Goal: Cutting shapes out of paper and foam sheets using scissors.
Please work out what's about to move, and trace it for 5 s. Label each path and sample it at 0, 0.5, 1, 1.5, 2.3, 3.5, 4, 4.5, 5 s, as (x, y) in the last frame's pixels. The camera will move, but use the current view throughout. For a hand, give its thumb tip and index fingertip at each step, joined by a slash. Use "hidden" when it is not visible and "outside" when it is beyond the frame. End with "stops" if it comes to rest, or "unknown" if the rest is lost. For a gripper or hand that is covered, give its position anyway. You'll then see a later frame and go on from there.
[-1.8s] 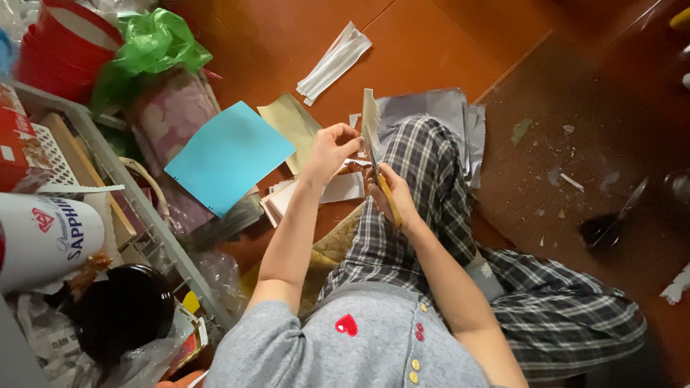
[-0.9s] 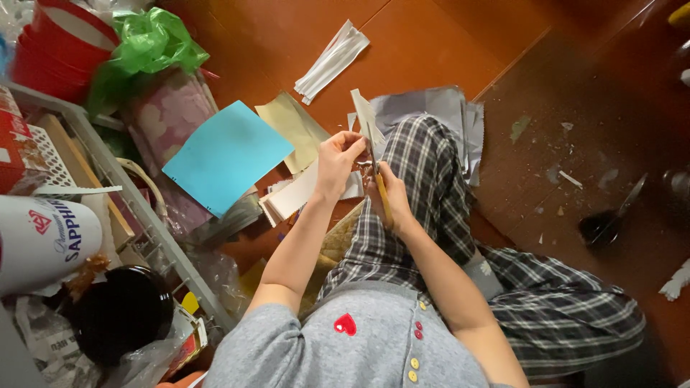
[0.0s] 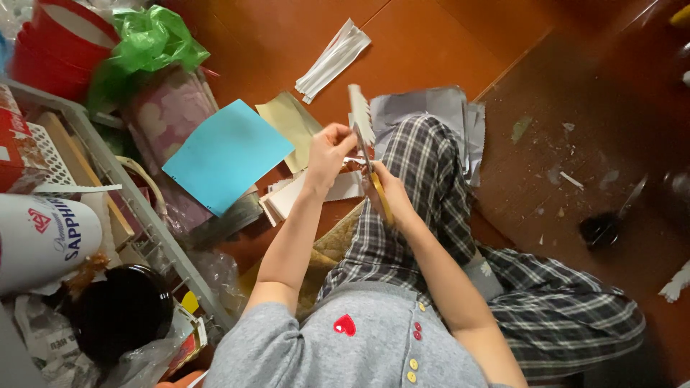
yellow-handled scissors: (372, 172) (390, 170) (389, 137) (377, 152) (382, 163) (379, 171) (374, 171) (377, 168) (379, 166)
white feather-shaped paper cutout: (360, 114) (341, 104) (361, 126) (327, 108) (366, 122) (355, 126) (361, 121) (378, 128) (378, 125)
left hand: (359, 133)/(358, 133) (338, 122)/(338, 121) (363, 150)/(357, 137) (329, 107)/(326, 113) (369, 124)/(366, 127) (346, 119)/(343, 102) (340, 115)/(339, 107) (361, 126)/(356, 116) (362, 129)/(359, 129)
right hand: (363, 183)/(362, 174) (370, 170)/(375, 160) (360, 151)/(370, 131) (359, 165)/(359, 146) (369, 170)/(368, 157) (368, 183)/(363, 170) (360, 179)/(360, 162) (368, 179)/(364, 167) (371, 178)/(368, 165)

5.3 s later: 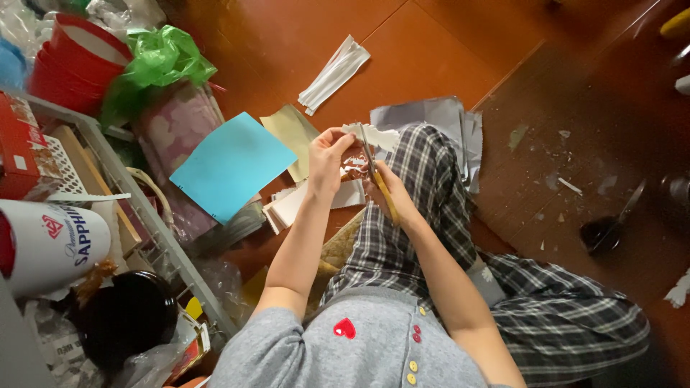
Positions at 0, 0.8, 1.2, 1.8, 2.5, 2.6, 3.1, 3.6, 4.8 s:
yellow-handled scissors: (375, 172) (374, 174) (378, 185) (481, 166) outside outside outside stops
white feather-shaped paper cutout: (372, 136) (367, 141) (329, 107) (436, 172) (681, 324) (688, 318) (673, 279) stops
left hand: (354, 135)/(353, 133) (351, 137)/(349, 134) (309, 102)/(308, 100) (432, 160)/(428, 155) (458, 161)/(458, 160) (461, 161)/(461, 161) (465, 156)/(463, 158) (456, 151)/(440, 153) unknown
right hand: (361, 183)/(361, 171) (364, 185)/(362, 174) (371, 209)/(370, 197) (446, 179)/(464, 163) outside outside (688, 331)/outside (641, 339)/(637, 328) outside

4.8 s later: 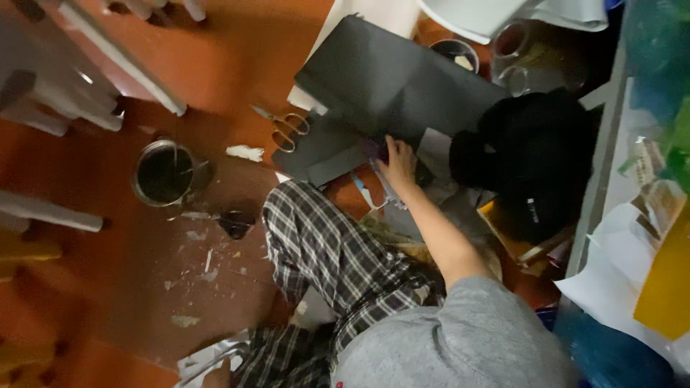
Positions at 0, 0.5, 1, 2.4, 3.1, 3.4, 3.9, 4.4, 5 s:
black-handled scissors: (224, 221) (224, 221) (224, 221) (224, 221) (224, 221) (224, 221) (218, 215) (229, 194) hidden
thick stack of grey fabric squares: (210, 361) (210, 361) (210, 361) (210, 361) (210, 361) (210, 361) (210, 361) (210, 361) (234, 379)
right hand: (379, 162)/(386, 137) (388, 171)/(408, 137) (397, 177)/(416, 145) (380, 134)/(380, 140) (273, 162)/(261, 163) (259, 161)/(253, 160) (217, 218)/(226, 214) (258, 196)/(229, 190) (344, 177)/(332, 170)

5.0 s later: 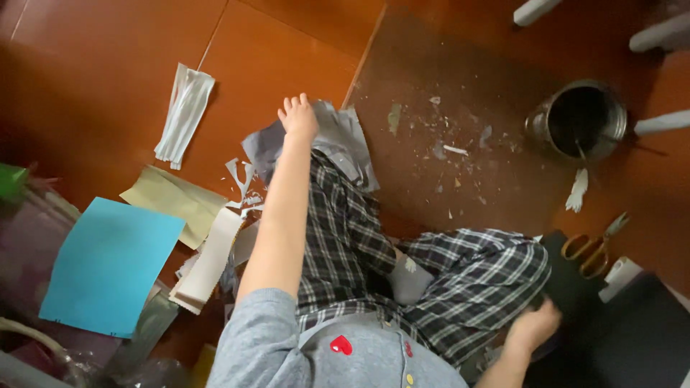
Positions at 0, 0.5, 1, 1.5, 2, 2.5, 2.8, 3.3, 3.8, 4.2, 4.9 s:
thick stack of grey fabric squares: (315, 143) (312, 145) (309, 141) (327, 131) (420, 137) (400, 131) (402, 130) (419, 113) (407, 126) (411, 126) (419, 125)
left hand: (308, 116)/(303, 95) (309, 118)/(310, 101) (314, 121)/(317, 110) (330, 115)/(335, 106) (372, 127)/(363, 110) (359, 128)/(360, 114) (361, 127)/(362, 114) (371, 123)/(374, 105) (361, 118)/(360, 98) (362, 122)/(371, 107) (381, 137)/(388, 120)
right hand: (531, 307)/(540, 293) (395, 192)/(393, 181) (349, 164)/(369, 152) (349, 153)/(354, 148) (441, 165)/(450, 160) (488, 155)/(493, 138) (488, 159)/(490, 133) (559, 160)/(578, 140) (496, 195)/(524, 177) (442, 180)/(445, 181) (400, 140)/(400, 142)

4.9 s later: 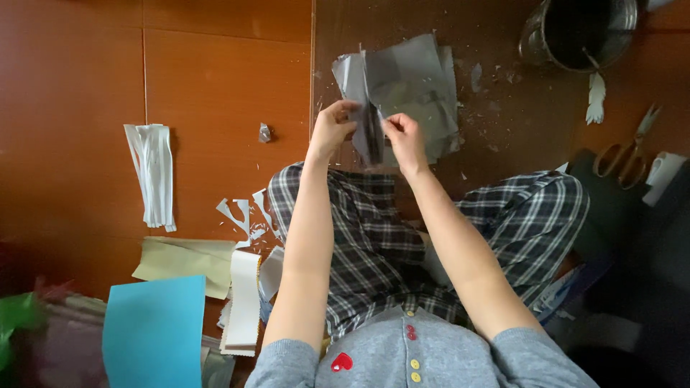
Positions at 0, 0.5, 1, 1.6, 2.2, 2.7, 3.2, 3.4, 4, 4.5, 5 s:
thick stack of grey fabric squares: (397, 100) (398, 104) (400, 101) (402, 101) (385, 83) (228, 115) (118, 338) (108, 377) outside stops
thin bunch of grey fabric squares: hidden hidden hidden (379, 93) (415, 137) (470, 160) (470, 166) (476, 171) (335, 256) (326, 259) (323, 243)
left hand: (360, 126)/(362, 105) (361, 122)/(357, 117) (366, 119)/(365, 116) (357, 115)/(357, 113) (355, 118)/(348, 105) (226, 175)/(210, 172) (123, 385)/outside outside (312, 291)/(291, 262) (282, 284)/(271, 267) (276, 270)/(265, 256)
right hand: (383, 123)/(383, 124) (389, 128)/(384, 123) (368, 136)/(374, 123) (388, 125)/(388, 125) (417, 153)/(425, 155) (494, 160)/(499, 151) (488, 171)/(492, 149) (489, 176)/(493, 156) (334, 316)/(319, 293) (370, 219)/(371, 199) (361, 216)/(369, 216)

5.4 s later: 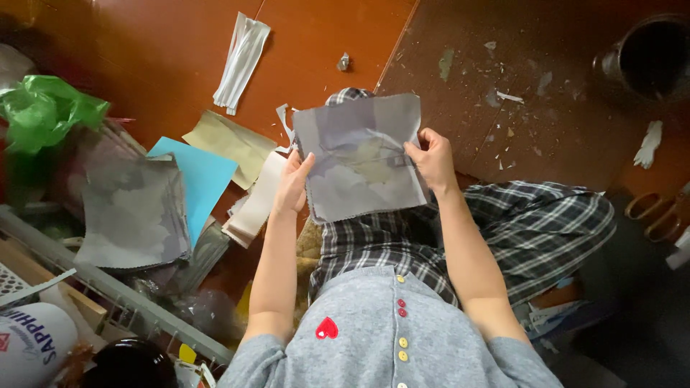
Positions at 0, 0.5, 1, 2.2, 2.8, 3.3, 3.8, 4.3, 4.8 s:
thin bunch of grey fabric squares: (360, 156) (362, 157) (358, 155) (388, 187) (385, 186) (386, 174) (386, 151) (385, 150) (444, 140)
left hand: (312, 154)/(311, 140) (316, 154)/(309, 139) (325, 160)/(315, 139) (320, 180)/(345, 169) (320, 178)/(341, 165) (332, 165)/(341, 157) (336, 148)/(338, 153) (345, 144)/(347, 145) (385, 112)/(396, 89)
right hand: (406, 145)/(414, 148) (405, 148)/(415, 150) (415, 135)/(421, 130) (428, 173)/(420, 158) (427, 169)/(420, 159) (431, 157)/(427, 154) (432, 151)/(430, 143) (434, 153)/(447, 129) (478, 130)/(480, 114)

